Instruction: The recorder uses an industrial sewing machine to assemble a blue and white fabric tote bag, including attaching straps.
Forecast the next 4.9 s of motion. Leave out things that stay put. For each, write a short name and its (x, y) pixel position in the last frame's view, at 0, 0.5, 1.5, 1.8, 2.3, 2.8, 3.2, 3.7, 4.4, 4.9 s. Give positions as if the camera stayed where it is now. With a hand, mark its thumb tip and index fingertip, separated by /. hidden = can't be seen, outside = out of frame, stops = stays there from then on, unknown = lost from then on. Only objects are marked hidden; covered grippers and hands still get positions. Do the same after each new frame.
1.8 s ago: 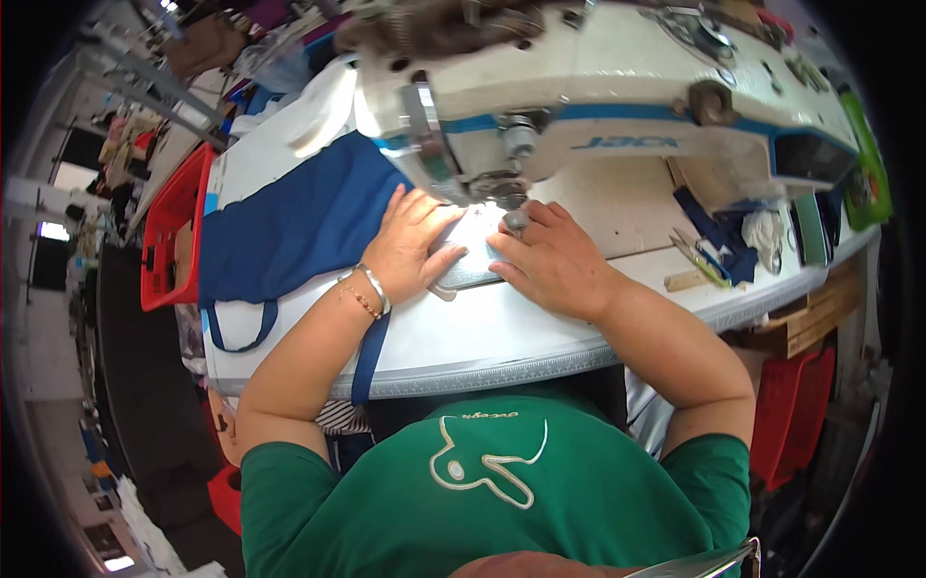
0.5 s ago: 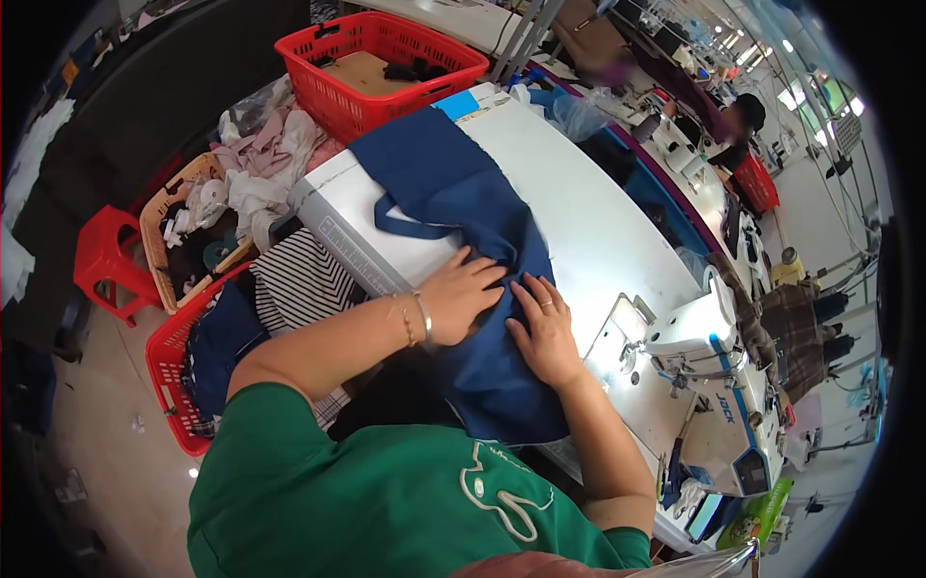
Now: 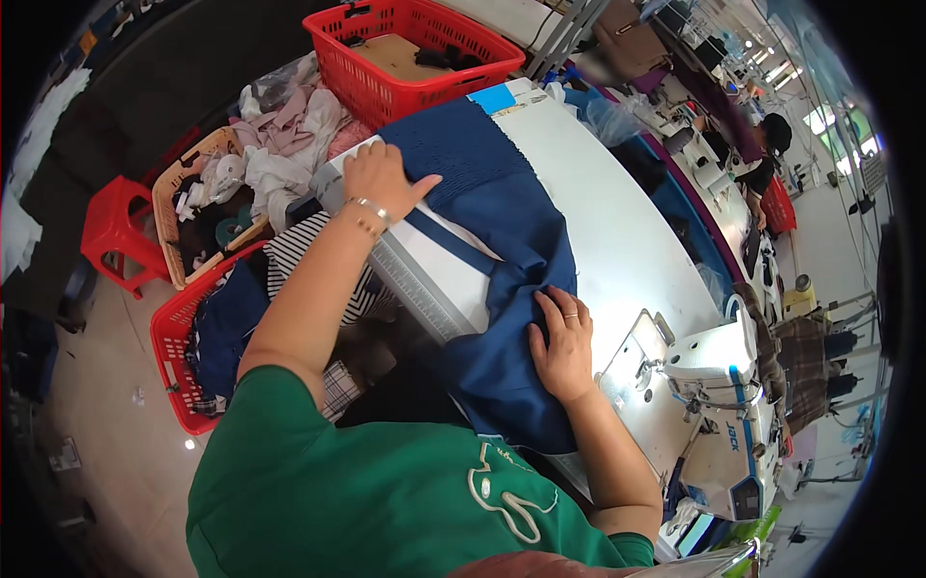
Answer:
blue and white fabric bag with straps: (506, 257) (514, 298) (485, 289) (469, 279) (521, 228) (630, 284) (623, 216) (569, 177) (569, 216) (584, 76)
left hand: (420, 175)/(394, 165) (563, 263)/(575, 252) (478, 223)/(500, 205) (485, 174)/(497, 167) outside outside (765, 54)/outside (702, 10)/outside (707, 34)/(730, 21) unknown
right hand: (534, 329)/(540, 295) (503, 309)/(512, 278) (509, 266)/(517, 257) (528, 277)/(531, 259) (591, 283)/(602, 279) (665, 317)/(704, 294) (434, 374)/(440, 278) (510, 286)/(528, 241) (553, 276)/(614, 216) (632, 125)/(633, 108)

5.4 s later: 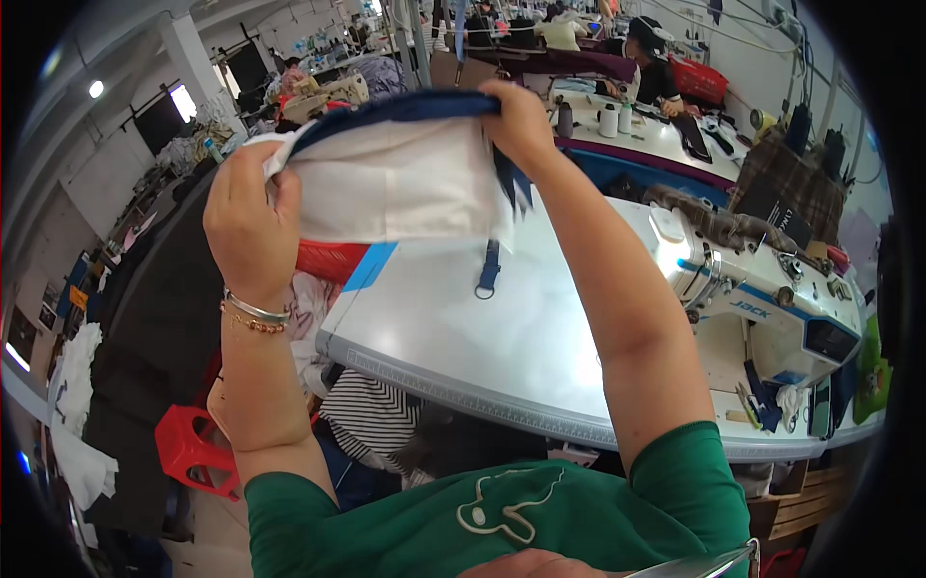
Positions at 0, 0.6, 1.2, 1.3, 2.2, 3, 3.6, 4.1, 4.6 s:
blue and white fabric bag with straps: (398, 166) (435, 201) (487, 297) (489, 299) (507, 282) (488, 323) (444, 296) (457, 311) (486, 299)
left hand: (277, 171)/(274, 150) (393, 308)/(393, 283) (524, 256)/(521, 246) (530, 242)/(529, 229) (423, 214)/(385, 209) (535, 284)/(540, 271) (464, 297)/(471, 286) (472, 309)/(480, 291) (468, 307)/(479, 291)
right hand: (483, 114)/(477, 90) (531, 158)/(526, 127) (538, 360)/(527, 330) (539, 360)/(529, 329) (471, 393)/(471, 342) (553, 314)/(544, 300) (550, 354)/(545, 337) (667, 399)/(656, 375) (701, 385)/(701, 365)

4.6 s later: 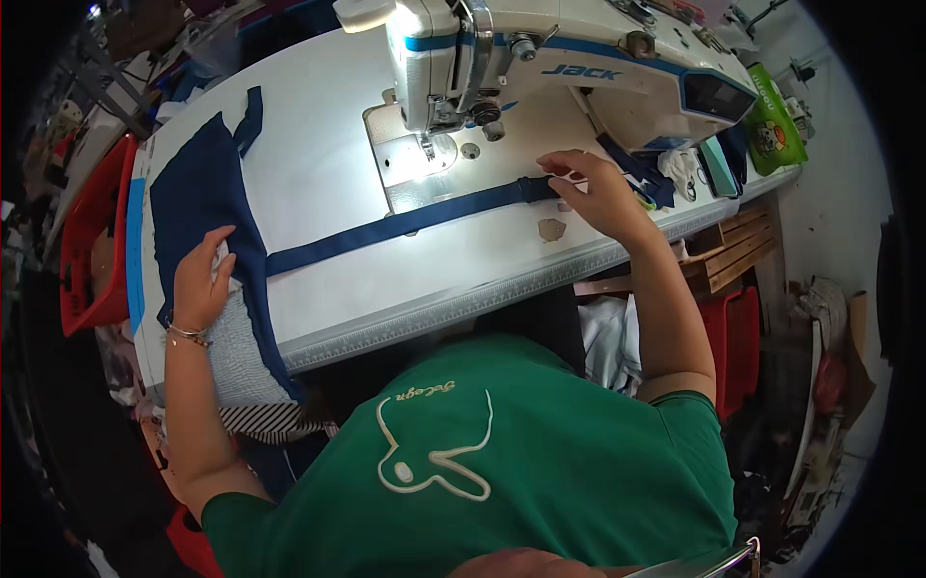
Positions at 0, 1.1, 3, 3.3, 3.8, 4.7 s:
blue and white fabric bag with straps: (224, 246) (206, 272) (228, 255) (223, 264) (200, 267) (179, 273)
left hand: (229, 255)/(229, 230) (200, 229)/(193, 200) (154, 312)/(139, 300) (220, 349)/(190, 349) (201, 300)/(162, 331) unknown
right hand: (551, 185)/(541, 162) (371, 268)/(330, 236) (288, 295)/(257, 269) (293, 300)/(269, 277) (75, 182)/(78, 169) (408, 264)/(385, 255)

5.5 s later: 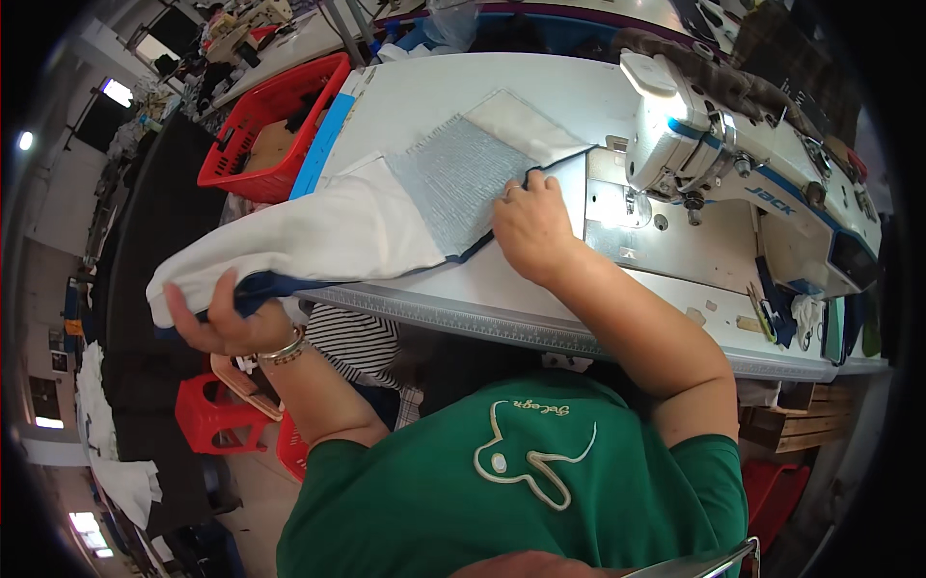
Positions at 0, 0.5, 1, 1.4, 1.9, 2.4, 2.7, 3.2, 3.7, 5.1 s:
blue and white fabric bag with straps: (412, 210) (466, 255) (506, 276) (549, 253) (552, 246) (547, 246) (540, 251) (542, 253) (531, 248) (546, 314)
left hand: (237, 253)/(221, 267) (471, 184)/(487, 178) (524, 233)/(551, 212) (578, 212)/(627, 184) (517, 196)/(531, 177) (517, 255)/(524, 234) (505, 244)/(508, 224) (326, 148)/(332, 129) (508, 153)/(494, 150) (570, 263)/(587, 249)
right hand: (502, 225)/(509, 214) (539, 281)/(532, 265) (571, 314)/(561, 271) (609, 295)/(613, 245) (613, 287)/(612, 249) (550, 307)/(566, 264) (550, 307)/(560, 298) (562, 305)/(570, 308) (553, 314)/(560, 309) (690, 326)/(674, 321)

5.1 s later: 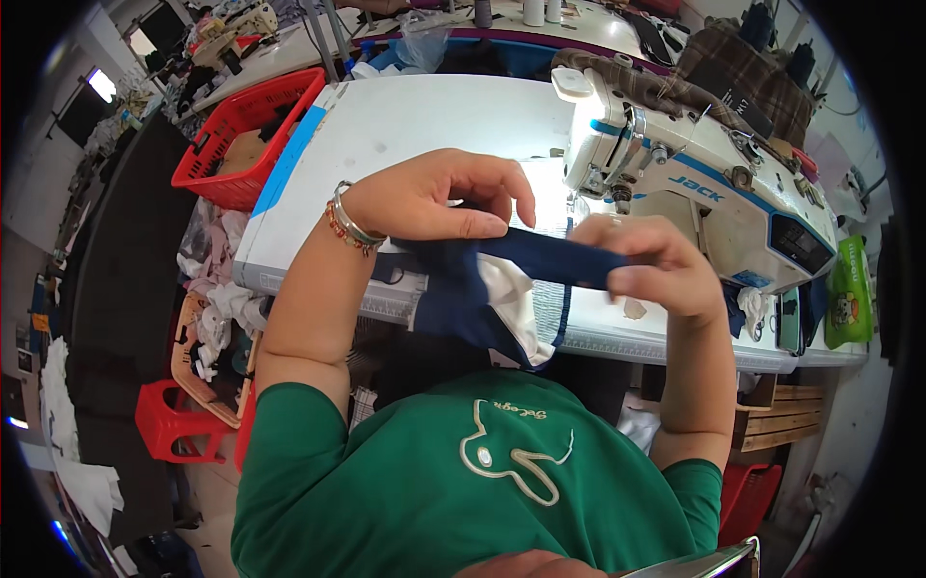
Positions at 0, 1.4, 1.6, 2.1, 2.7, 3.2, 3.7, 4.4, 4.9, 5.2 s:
blue and white fabric bag with straps: (477, 282) (495, 262) (487, 256) (511, 269) (503, 263) (510, 242) (526, 248) (509, 241) (491, 246) (493, 243)
short blue fabric strip: hidden hidden hidden hidden hidden hidden hidden (708, 273) (643, 276) (632, 288)
left hand: (498, 239)/(516, 229) (436, 194)/(456, 176) (436, 226)/(461, 190) (555, 220)/(515, 227) (510, 208)/(471, 219) (572, 288)/(570, 267) (580, 298)/(583, 287) (585, 290)/(585, 289) (574, 268)/(577, 274) (578, 270)/(584, 275)
right hand: (608, 284)/(597, 286) (611, 283)/(594, 287) (580, 281)/(573, 291) (592, 292)/(579, 306) (612, 313)/(600, 304) (587, 292)/(585, 280) (613, 296)/(607, 291) (718, 283)/(719, 278) (648, 286)/(638, 271) (628, 293)/(635, 277)

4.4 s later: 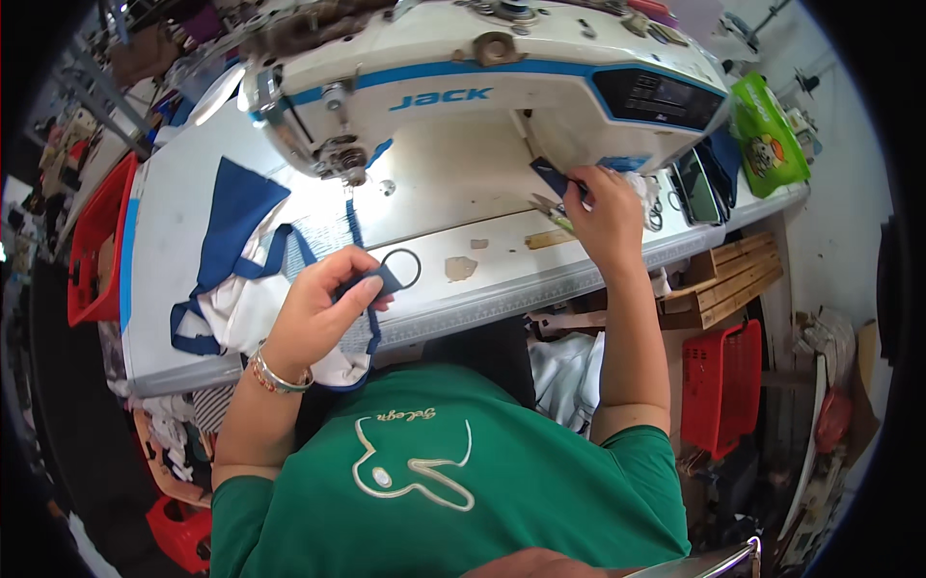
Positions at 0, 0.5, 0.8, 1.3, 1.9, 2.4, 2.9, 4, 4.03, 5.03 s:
blue and white fabric bag with straps: (268, 275) (256, 288) (254, 284) (256, 287) (259, 294) (255, 295) (258, 289) stops
short blue fabric strip: (557, 179) (455, 225) (444, 247) (422, 258) (401, 280) (398, 277) (380, 298) (394, 295) (395, 295) (403, 288)
left hand: (376, 281)/(381, 277) (351, 264)/(364, 266) (352, 265)/(369, 264) (362, 267)/(383, 265) (386, 270)/(396, 268) (330, 250)/(336, 260) (344, 259)/(357, 275) (380, 295)/(379, 284) (381, 294)/(379, 284) (379, 300)/(375, 294)
right hand: (574, 186)/(575, 180) (464, 235)/(450, 222) (445, 252)/(438, 235) (423, 261)/(416, 245) (405, 279)/(398, 267) (404, 288)/(402, 278) (390, 298)/(383, 304) (394, 296)/(391, 281) (396, 297)/(392, 281) (405, 290)/(409, 285)

